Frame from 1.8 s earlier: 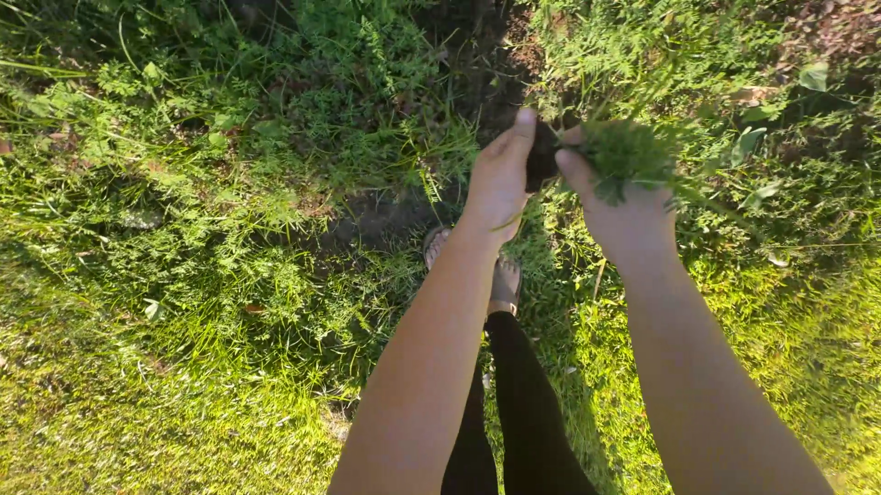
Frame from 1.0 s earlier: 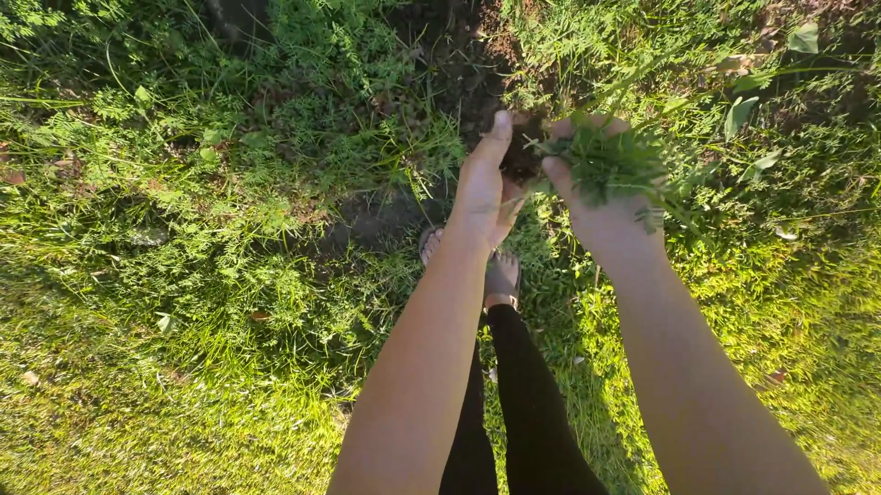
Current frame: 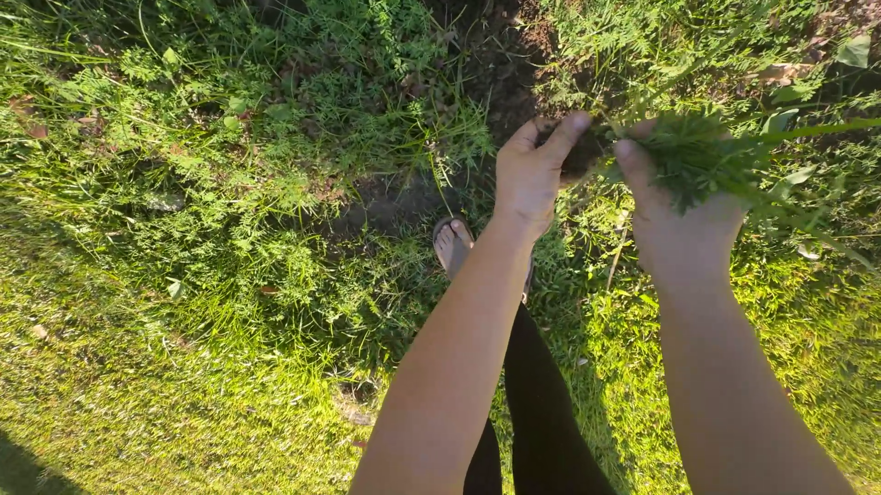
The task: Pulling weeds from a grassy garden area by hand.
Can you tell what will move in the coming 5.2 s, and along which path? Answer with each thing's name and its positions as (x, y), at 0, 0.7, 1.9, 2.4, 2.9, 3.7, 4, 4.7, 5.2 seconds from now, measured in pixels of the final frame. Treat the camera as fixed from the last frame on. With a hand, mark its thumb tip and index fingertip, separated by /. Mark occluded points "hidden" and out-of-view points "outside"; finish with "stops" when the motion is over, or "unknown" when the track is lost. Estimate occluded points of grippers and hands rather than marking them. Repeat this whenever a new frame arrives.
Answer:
leafy weed clump with soil-covered roots: (668, 151) (712, 122) (745, 92) (745, 77) (758, 40) (698, 43) (533, 120) (166, 423) hidden
left hand: (578, 120)/(578, 126) (605, 88)/(610, 69) (616, 106)/(625, 54) (598, 68)/(611, 43) (585, 84)/(606, 59) (607, 100)/(550, 55) (530, 212)/(441, 88) (173, 416)/(176, 413) (173, 381)/(172, 370)
right hand: (626, 149)/(643, 141) (640, 128)/(668, 112) (691, 114)/(747, 76) (660, 97)/(725, 55) (733, 61)/(773, 34) (706, 60)/(718, 33) (511, 146)/(505, 123) (157, 400)/(131, 382) (124, 398)/(86, 381)

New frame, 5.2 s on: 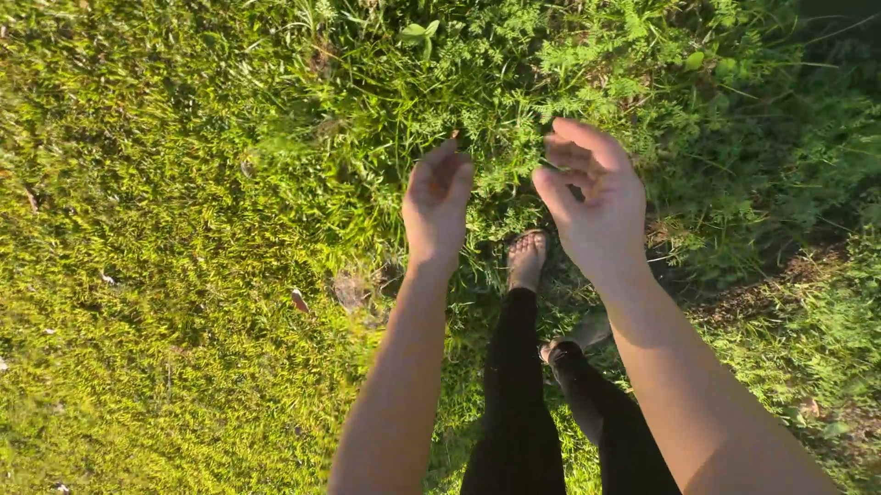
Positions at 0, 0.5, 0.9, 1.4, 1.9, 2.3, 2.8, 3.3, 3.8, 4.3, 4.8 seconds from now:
small tuft of grassy weeds: hidden hidden hidden (711, 254) (699, 245) (700, 239) (708, 248) (705, 255) (754, 325) (781, 341) (703, 254)
left hand: (465, 168)/(452, 147) (668, 245)/(664, 222) (672, 296)/(674, 273) (676, 272)/(699, 246) (677, 263)/(699, 250) (675, 264)/(699, 252) (667, 267)/(693, 254) (682, 279)/(709, 265) (677, 294)/(701, 276) (741, 292)/(739, 291) (670, 251)/(688, 230)
right hand: (537, 178)/(558, 129) (719, 269)/(749, 251) (745, 327)/(768, 318) (670, 279)/(727, 269) (680, 238)/(711, 234) (690, 242)/(711, 227) (700, 236)/(720, 234) (687, 251)/(715, 254) (725, 311)/(748, 315) (807, 349)/(772, 326) (777, 254)/(695, 214)

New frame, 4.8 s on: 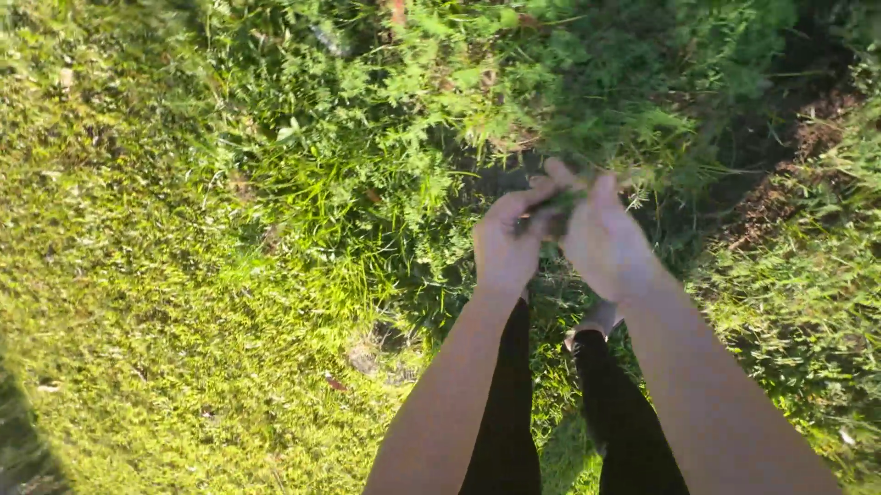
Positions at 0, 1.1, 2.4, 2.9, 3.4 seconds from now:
feathery weed with dark root ball: hidden hidden (444, 124) (440, 162) (575, 94)
left hand: (548, 213)/(550, 187) (481, 178)/(478, 182) (452, 137)/(433, 125) (453, 155)/(471, 171) (612, 62)/(632, 94)
right hand: (616, 176)/(547, 168) (522, 194)/(527, 175) (498, 162)/(497, 149) (516, 169)/(516, 149) (636, 145)/(631, 128)

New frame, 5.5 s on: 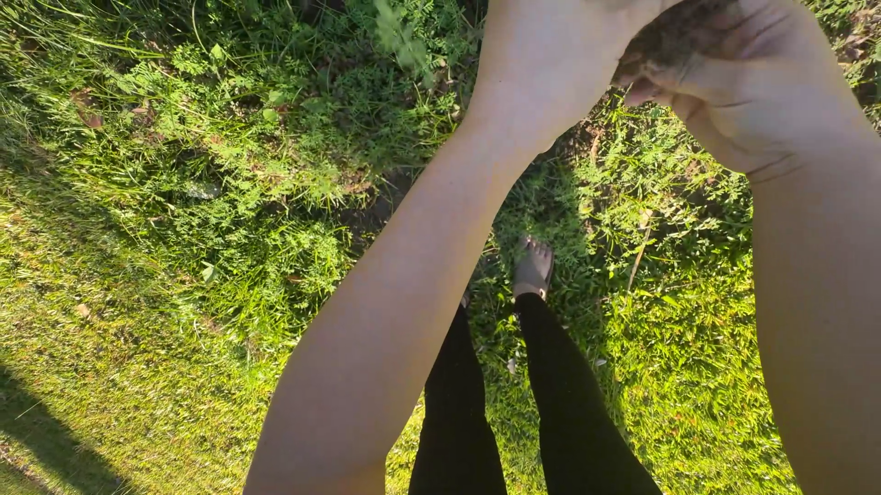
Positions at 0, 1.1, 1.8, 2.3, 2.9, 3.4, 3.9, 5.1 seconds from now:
feathery weed with dark root ball: (647, 30) (608, 4) (613, 8) outside (624, 7) (477, 100) (241, 355) hidden
left hand: outside outside (666, 6)/(622, 3) (671, 5)/outside (667, 6)/(630, 2) (538, 117)/(526, 98) (249, 336)/(252, 332) (523, 134)/(518, 139)
right hand: (657, 63)/(665, 26) outside (732, 1)/(737, 15) outside outside/(726, 11) (652, 41)/(632, 2) (256, 262)/(259, 229) (625, 86)/(617, 76)

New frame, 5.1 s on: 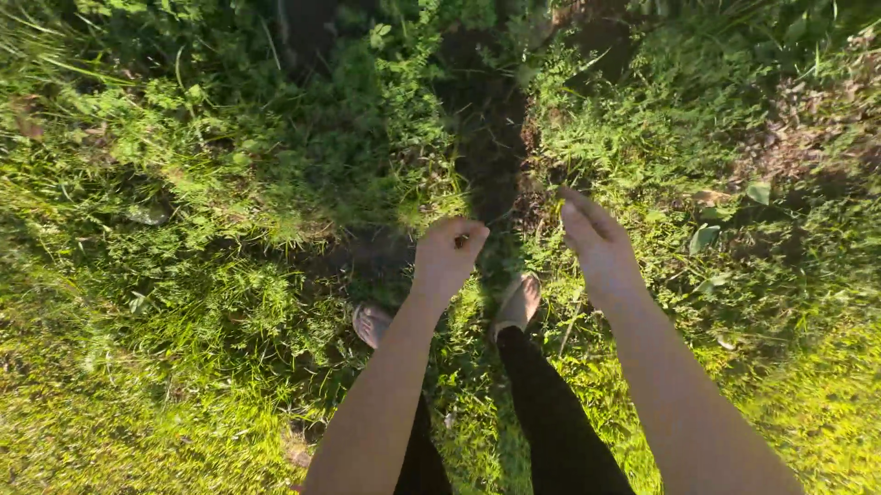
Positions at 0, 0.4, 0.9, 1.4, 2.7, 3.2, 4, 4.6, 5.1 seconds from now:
long-stemmed leafy weed with roots: hidden (531, 44) (531, 44) (539, 70) (551, 116) (614, 84) (653, 90) (598, 77) (604, 91)
left hand: (480, 224)/(475, 225) (493, 133)/(488, 124) (531, 77)/(523, 41) (528, 69)/(524, 68) (554, 162)/(549, 141) (573, 118)/(567, 101) (596, 116)/(594, 96) (561, 113)/(563, 96) (588, 141)/(584, 113)
right hand: (566, 205)/(561, 189) (585, 158)/(583, 144) (577, 150)/(577, 133) (575, 156)/(572, 138) (567, 148)/(570, 138) (602, 120)/(600, 118) (646, 138)/(661, 132) (606, 154)/(609, 98) (606, 136)/(605, 127)

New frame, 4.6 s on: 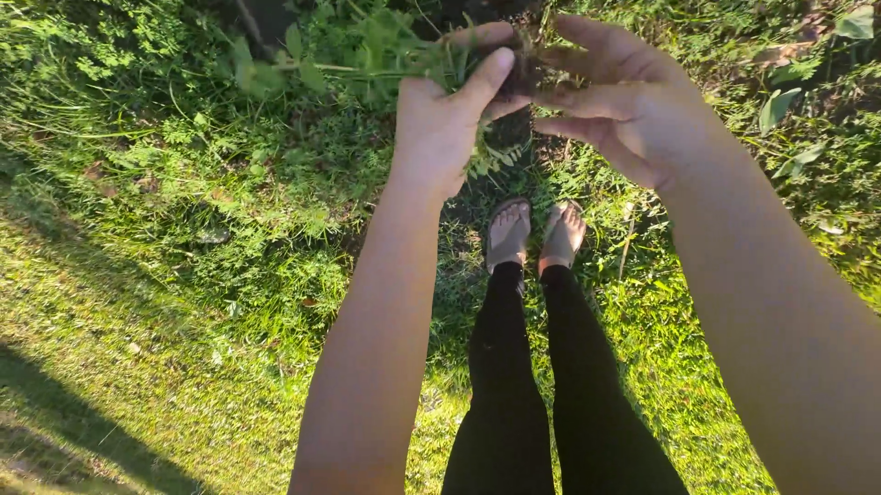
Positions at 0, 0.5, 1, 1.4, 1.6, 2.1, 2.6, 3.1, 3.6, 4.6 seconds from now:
long-stemmed leafy weed with roots: (434, 62) (465, 63) (441, 127) (292, 311) (271, 358) (238, 398) hidden hidden hidden hidden
left hand: (496, 62)/(496, 38) (533, 87)/(523, 52) (493, 154)/(474, 126) (325, 305)/(314, 294) (299, 347)/(293, 343) (262, 396)/(251, 415) (310, 265)/(311, 253) (489, 128)/(486, 124) (537, 20)/outside (536, 5)/outside
right hand: (558, 94)/(551, 21) (560, 68)/(557, 58) (547, 142)/(538, 38) (392, 244)/(356, 179) (323, 300)/(298, 265) (256, 347)/(242, 324) (347, 224)/(348, 216) (569, 124)/(569, 87) (602, 62)/(605, 40) (591, 81)/(590, 63)

